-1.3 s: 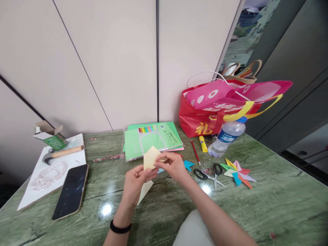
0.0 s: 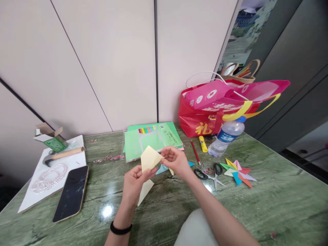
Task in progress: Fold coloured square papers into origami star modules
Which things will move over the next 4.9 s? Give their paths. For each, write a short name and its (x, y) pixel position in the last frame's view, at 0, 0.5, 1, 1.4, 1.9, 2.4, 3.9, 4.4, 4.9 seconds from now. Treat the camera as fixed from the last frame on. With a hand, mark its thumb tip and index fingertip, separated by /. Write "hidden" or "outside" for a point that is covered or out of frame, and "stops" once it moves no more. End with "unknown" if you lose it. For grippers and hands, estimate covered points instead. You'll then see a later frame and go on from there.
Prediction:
pale yellow folded origami paper: (150, 159) (150, 160) (157, 170) (152, 171) (154, 179) (150, 177) (153, 177) stops
left hand: (153, 170)/(152, 166) (153, 170)/(151, 169) (154, 172)/(151, 173) (146, 166)/(145, 165) (152, 168)/(152, 167) (149, 168)/(148, 168) (153, 169)/(153, 163) (154, 170)/(153, 165) (155, 172)/(154, 164)
right hand: (161, 161)/(162, 154) (167, 153)/(169, 148) (160, 165)/(155, 160) (155, 164)/(155, 166) (154, 166)/(154, 168) (154, 168)/(151, 170) (152, 171)/(155, 168) (152, 171)/(152, 166) (153, 168)/(152, 166)

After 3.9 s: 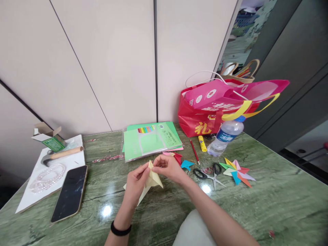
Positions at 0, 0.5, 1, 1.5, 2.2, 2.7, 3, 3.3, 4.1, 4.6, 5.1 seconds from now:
left hand: (152, 169)/(152, 162) (153, 170)/(153, 165) (154, 171)/(153, 164) (155, 173)/(154, 163) (155, 174)/(155, 163) (155, 173)/(155, 164) (155, 172)/(154, 163) (154, 172)/(154, 163) (155, 172)/(154, 164) (157, 174)/(157, 175) (157, 174)/(154, 181)
right hand: (151, 171)/(155, 167) (151, 171)/(151, 166) (152, 168)/(151, 166) (154, 165)/(151, 161) (155, 163)/(156, 161) (157, 159)/(155, 157) (154, 164)/(156, 161) (153, 164)/(155, 162) (153, 168)/(153, 166) (153, 170)/(153, 166) (153, 174)/(151, 167)

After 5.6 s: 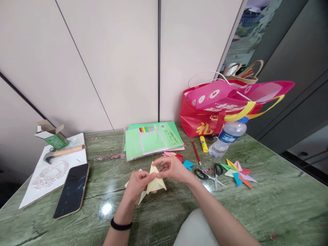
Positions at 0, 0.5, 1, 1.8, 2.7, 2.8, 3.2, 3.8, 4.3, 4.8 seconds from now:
pale yellow folded origami paper: (156, 180) (155, 180) (155, 179) (155, 181) (154, 180) (155, 182) (156, 184) (155, 181) (155, 180) (137, 171)
left hand: (158, 174)/(157, 181) (158, 176)/(155, 182) (158, 173)/(156, 180) (155, 173)/(154, 170) (156, 172)/(154, 175) (158, 173)/(155, 177) (158, 173)/(157, 178) (156, 171)/(154, 177) (154, 170)/(153, 176) (134, 163)/(134, 168)
right hand: (156, 177)/(152, 166) (155, 177)/(152, 166) (155, 175)/(153, 168) (154, 178)/(154, 171) (154, 169)/(153, 169) (153, 170)/(153, 170) (153, 169)/(154, 172) (154, 167)/(154, 171) (155, 169)/(154, 172) (157, 174)/(156, 175)

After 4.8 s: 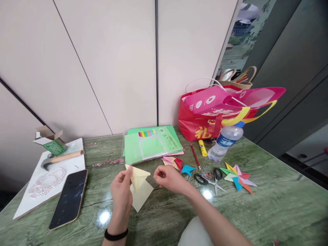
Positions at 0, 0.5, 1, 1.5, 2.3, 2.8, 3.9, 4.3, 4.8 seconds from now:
pale yellow folded origami paper: (137, 176) (146, 180) (154, 180) (153, 178) (152, 178) (151, 175) (152, 183) (153, 181) (152, 174)
left hand: (134, 168)/(134, 174) (146, 170)/(146, 174) (154, 177)/(149, 165) (153, 174)/(150, 175) (152, 174)/(149, 167) (149, 173)/(149, 169) (152, 174)/(149, 171) (153, 174)/(152, 174) (151, 174)/(152, 174)
right hand: (157, 179)/(156, 181) (153, 178)/(151, 177) (153, 168)/(153, 170) (152, 174)/(155, 169) (153, 171)/(154, 172) (152, 172)/(150, 175) (153, 175)/(154, 170) (152, 175)/(152, 173) (153, 172)/(152, 173)

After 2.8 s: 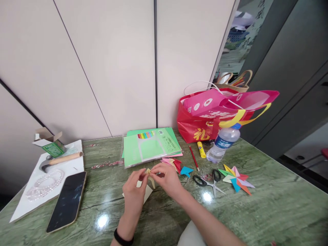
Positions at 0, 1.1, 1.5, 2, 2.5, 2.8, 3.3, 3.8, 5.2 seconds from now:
pale yellow folded origami paper: (150, 177) (151, 185) (152, 182) (150, 176) stops
left hand: (148, 175)/(147, 171) (151, 176)/(148, 173) (152, 176)/(150, 176) (150, 176)/(150, 175) (150, 176)/(151, 175) (149, 176)/(151, 175) (148, 177)/(151, 174) (146, 179)/(151, 175) (149, 181)/(154, 178)

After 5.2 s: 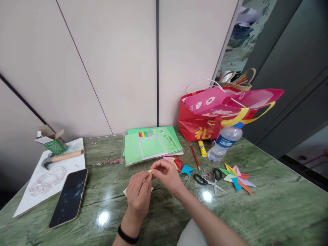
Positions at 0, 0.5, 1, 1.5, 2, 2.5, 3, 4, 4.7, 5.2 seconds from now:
pale yellow folded origami paper: (150, 172) (150, 171) (154, 180) (152, 180) (153, 180) (149, 177) (150, 174) (152, 171) (155, 172) (152, 173)
left hand: (150, 179)/(155, 176) (148, 174)/(148, 171) (153, 174)/(149, 169) (151, 172)/(152, 176) (153, 173)/(154, 177) (150, 173)/(150, 177) (154, 176)/(154, 179) (158, 177)/(157, 178) (162, 181)/(164, 175) (160, 179)/(160, 178)
right hand: (152, 171)/(152, 170) (150, 172)/(150, 169) (154, 168)/(155, 171) (153, 173)/(156, 169) (153, 174)/(151, 170) (153, 178)/(150, 175) (152, 178)/(155, 174) (152, 175)/(157, 169) (155, 171)/(154, 169) (155, 177)/(151, 170)

